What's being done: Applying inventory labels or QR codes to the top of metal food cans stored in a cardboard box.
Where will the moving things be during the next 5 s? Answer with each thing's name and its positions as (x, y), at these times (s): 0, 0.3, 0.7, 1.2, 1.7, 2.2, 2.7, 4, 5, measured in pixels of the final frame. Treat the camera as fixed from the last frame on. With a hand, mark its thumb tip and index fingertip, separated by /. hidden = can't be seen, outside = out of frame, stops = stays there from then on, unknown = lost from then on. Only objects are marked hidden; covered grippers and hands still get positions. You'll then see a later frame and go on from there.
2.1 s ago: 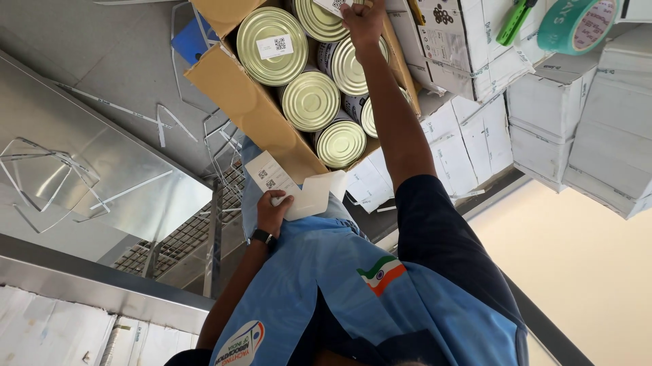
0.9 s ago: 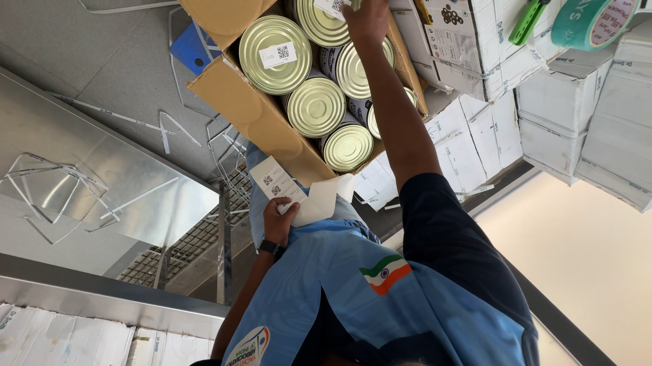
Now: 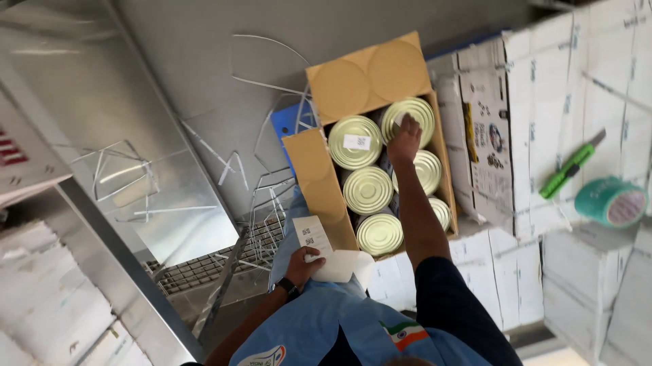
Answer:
white label backing strip: (326, 257) (322, 261) (320, 266) (316, 268) (315, 267) (298, 278) (300, 266) (302, 282) (340, 283)
white QR code label: (401, 119) (398, 142) (391, 156) (380, 200) stops
left hand: (321, 260)/(316, 253) (315, 257)/(312, 250) (314, 265)/(311, 247) (311, 266)/(308, 249) (305, 260)/(303, 246) (290, 263)/(295, 257) (274, 255)/(279, 248) (277, 268)/(293, 264) (320, 284)/(331, 269)
right hand: (394, 137)/(401, 114) (392, 147)/(394, 129) (395, 150)/(405, 126) (373, 204)/(375, 196) (366, 264)/(369, 260) (362, 264)/(366, 257) (371, 245)/(375, 237) (378, 255)/(385, 263) (373, 291)/(372, 298)

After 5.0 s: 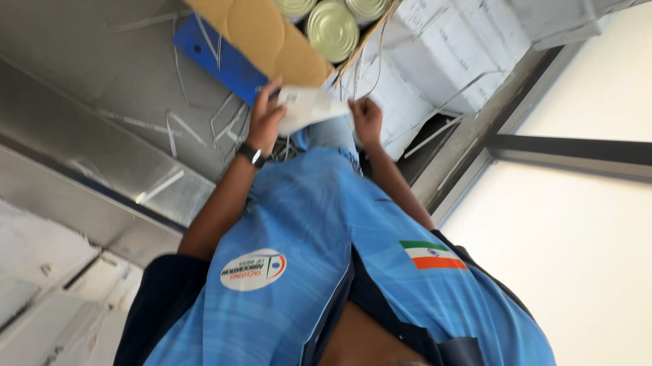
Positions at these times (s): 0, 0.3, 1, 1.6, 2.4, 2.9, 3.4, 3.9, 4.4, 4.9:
white label backing strip: (309, 107) (325, 73) (278, 82) (269, 85) (303, 103) (286, 101) (286, 100) (275, 104) (270, 102) (276, 119)
white QR code label: (295, 99) (326, 50) (330, 78) (325, 83) (305, 84) (286, 90) (288, 81) (291, 82) (296, 81) (290, 90)
left hand: (283, 107)/(284, 87) (310, 72)/(304, 42) (327, 87)/(322, 65) (324, 91)/(319, 76) (273, 84)/(303, 90) (268, 87)/(282, 86) (277, 88)/(284, 85) (287, 101)/(286, 90) (282, 104)/(283, 94) (261, 122)/(252, 108)
right hand: (349, 102)/(354, 112) (344, 67)/(352, 59) (336, 85)/(340, 77) (337, 85)/(334, 85) (308, 75)/(311, 64) (290, 104)/(300, 84) (311, 91)/(304, 98) (306, 90)/(307, 98) (311, 88)/(310, 89) (307, 92)/(309, 90)

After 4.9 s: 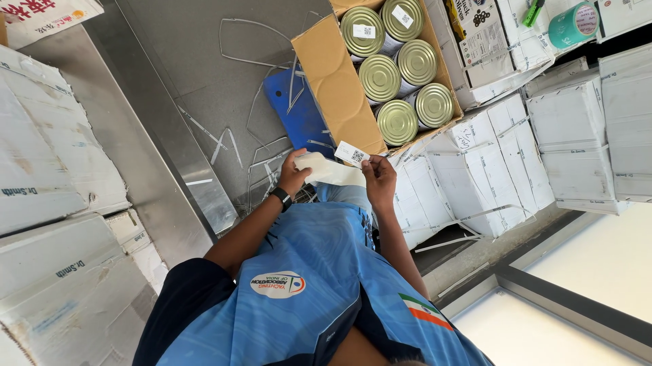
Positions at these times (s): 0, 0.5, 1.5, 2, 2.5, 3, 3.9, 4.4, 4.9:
white QR code label: (351, 154) (349, 155) (346, 155) (348, 150) (353, 147) (405, 119) (378, 86) (377, 84) (381, 80)
left hand: (311, 167)/(309, 153) (297, 174)/(299, 165) (302, 174)/(295, 162) (301, 174)/(294, 162) (300, 178)/(294, 166) (301, 175)/(298, 168) (303, 183)/(297, 177) (303, 186)/(296, 180) (302, 189)/(294, 183)
right hand: (365, 161)/(365, 160) (363, 163)/(364, 161) (361, 161)/(361, 159) (362, 160)/(361, 159) (368, 152)/(368, 150) (416, 118)/(418, 117) (395, 81)/(396, 87) (394, 79)/(396, 85) (398, 77)/(398, 79)

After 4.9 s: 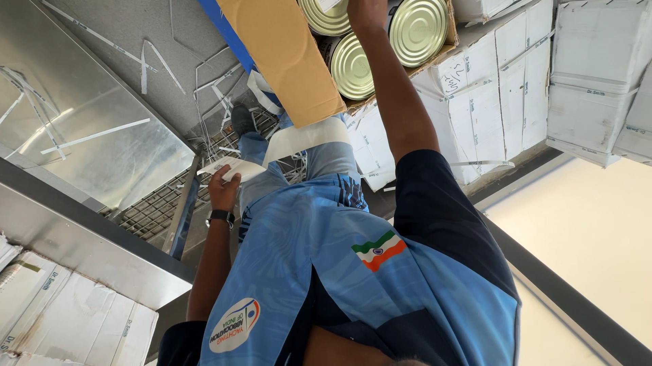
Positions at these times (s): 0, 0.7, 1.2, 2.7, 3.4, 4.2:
white label backing strip: (267, 155) (260, 172) (268, 161) (295, 157) (332, 182) (344, 205)
white QR code label: (329, 4) (339, 15) (348, 24) stops
white QR code label: hidden hidden hidden (264, 157) (326, 161) (349, 177)
left hand: (238, 175)/(229, 166) (233, 177)/(222, 165) (234, 163)/(231, 148) (263, 172)/(254, 147) (311, 181)/(301, 134) (333, 187)/(336, 155)
right hand: outside/(356, 0) (315, 18)/outside (301, 144)/(306, 113) (335, 168)/(352, 156) (358, 166)/(358, 156) (343, 202)/(349, 191)

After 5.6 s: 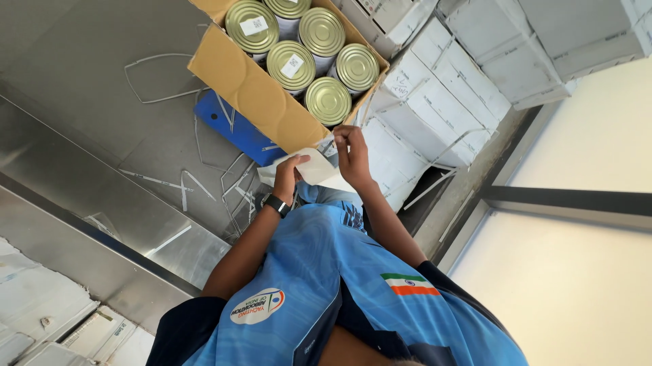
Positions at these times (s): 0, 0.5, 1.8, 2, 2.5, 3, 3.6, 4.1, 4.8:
white label backing strip: (318, 170) (303, 161) (299, 199) (302, 197) (301, 208) (307, 217) (297, 210) stops
white QR code label: (326, 143) (293, 153) (376, 70) (379, 51) (352, 14) (329, 16) (326, 26) (322, 32) (315, 29)
left hand: (299, 159)/(305, 152) (293, 155)/(297, 153) (265, 202)/(261, 192) (264, 205)/(259, 195) (264, 221)/(255, 214) (273, 232)/(263, 226) (268, 225)/(261, 220) (270, 217)/(263, 211) (275, 214)/(266, 206)
right hand: (338, 135)/(337, 134) (321, 149)/(321, 144) (386, 84)/(405, 58) (387, 70)/(401, 42) (359, 39)/(365, 29) (339, 38)/(343, 32) (349, 42)/(347, 24) (342, 57)/(332, 31) (353, 108)/(348, 92)

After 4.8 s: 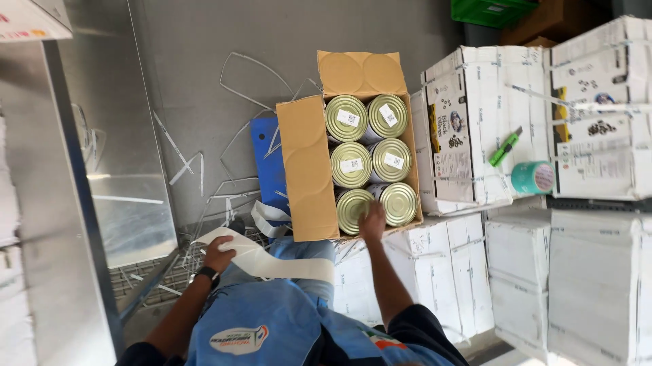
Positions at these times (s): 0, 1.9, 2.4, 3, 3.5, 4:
white label backing strip: (260, 262) (256, 251) (250, 268) (249, 274) (247, 264) (238, 246)
left hand: (234, 250)/(233, 237) (226, 235)/(223, 221) (220, 250)/(216, 236) (219, 255)/(215, 241) (222, 245)/(218, 227) (215, 231)/(218, 210)

